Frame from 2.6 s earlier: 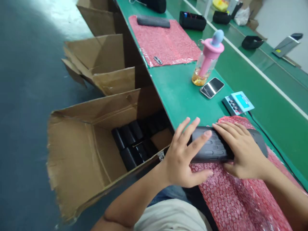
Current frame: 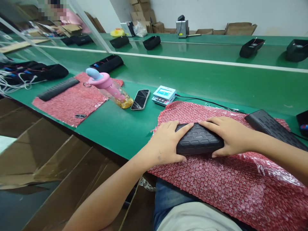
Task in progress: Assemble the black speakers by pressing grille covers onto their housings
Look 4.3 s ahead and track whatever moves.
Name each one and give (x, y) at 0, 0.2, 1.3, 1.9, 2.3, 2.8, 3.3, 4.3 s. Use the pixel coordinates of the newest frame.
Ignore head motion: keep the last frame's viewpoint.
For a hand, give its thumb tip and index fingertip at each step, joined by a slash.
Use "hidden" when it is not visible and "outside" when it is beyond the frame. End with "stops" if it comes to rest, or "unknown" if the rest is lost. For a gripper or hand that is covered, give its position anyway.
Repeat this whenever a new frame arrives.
black speaker with patterned grille: (198, 139) (199, 139) (193, 142) (193, 141) (195, 142) (193, 143) (190, 143) (190, 139)
left hand: (184, 157)/(192, 125) (185, 156)/(191, 125) (174, 164)/(165, 126) (173, 165)/(164, 127) (174, 169)/(164, 131) (165, 144)/(170, 134) (167, 152)/(97, 76) (191, 148)/(196, 126)
right hand: (213, 155)/(199, 124) (213, 155)/(199, 124) (219, 151)/(204, 124) (221, 154)/(205, 125) (220, 155)/(203, 129) (214, 153)/(200, 132) (212, 158)/(196, 126) (203, 140)/(200, 120)

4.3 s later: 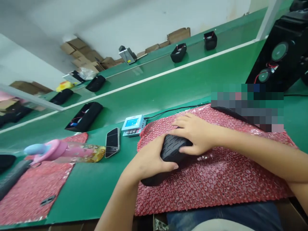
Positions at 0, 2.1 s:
right hand: (180, 151)/(169, 133) (180, 167)/(174, 143)

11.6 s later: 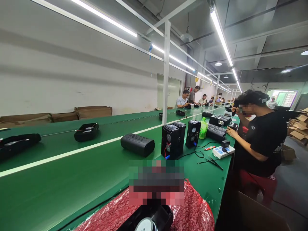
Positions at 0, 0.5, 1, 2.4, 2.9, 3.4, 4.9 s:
black grille cover: (157, 180) (157, 180) (157, 180) (159, 179) (144, 221) hidden outside

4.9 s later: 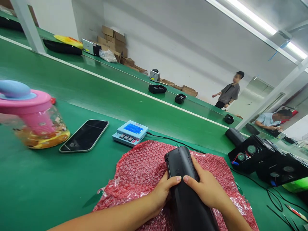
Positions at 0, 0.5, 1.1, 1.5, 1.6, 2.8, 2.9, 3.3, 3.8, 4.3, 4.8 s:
black speaker housing with wiring: (185, 192) (186, 192) (195, 188) (193, 174) (195, 174) (195, 176) (195, 175) (191, 171) (197, 162) (191, 159) (192, 159)
black grille cover: (191, 189) (190, 189) (199, 182) (197, 166) (200, 167) (202, 166) (202, 165) (198, 163) (203, 155) (197, 151) (198, 152)
left hand: (182, 178)/(181, 167) (182, 178)/(182, 171) (187, 195)/(190, 184) outside unknown
right hand: (184, 176)/(192, 156) (181, 181)/(191, 156) (196, 195)/(185, 152) (195, 188)/(179, 157) (193, 190)/(178, 159) (208, 151)/(209, 164) (205, 150)/(207, 162) (196, 142)/(196, 150) (200, 158)/(199, 150) (198, 173)/(193, 154) (196, 173)/(194, 158)

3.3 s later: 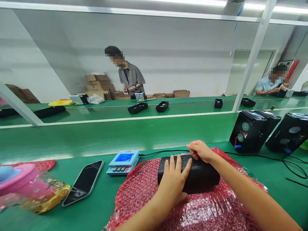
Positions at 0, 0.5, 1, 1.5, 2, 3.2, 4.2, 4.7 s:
black speaker housing with wiring: (189, 176) (192, 164) (188, 162) stops
black grille cover: (189, 167) (192, 156) (188, 154) stops
left hand: (186, 199)/(189, 160) (188, 181)/(184, 152) (187, 174)/(184, 146) stops
right hand: (184, 145)/(188, 153) (193, 159)/(190, 152) (200, 173)/(189, 156) (198, 174)/(191, 160) (197, 173)/(191, 160) (197, 171)/(191, 160) (194, 170)/(184, 161) (194, 170)/(184, 161)

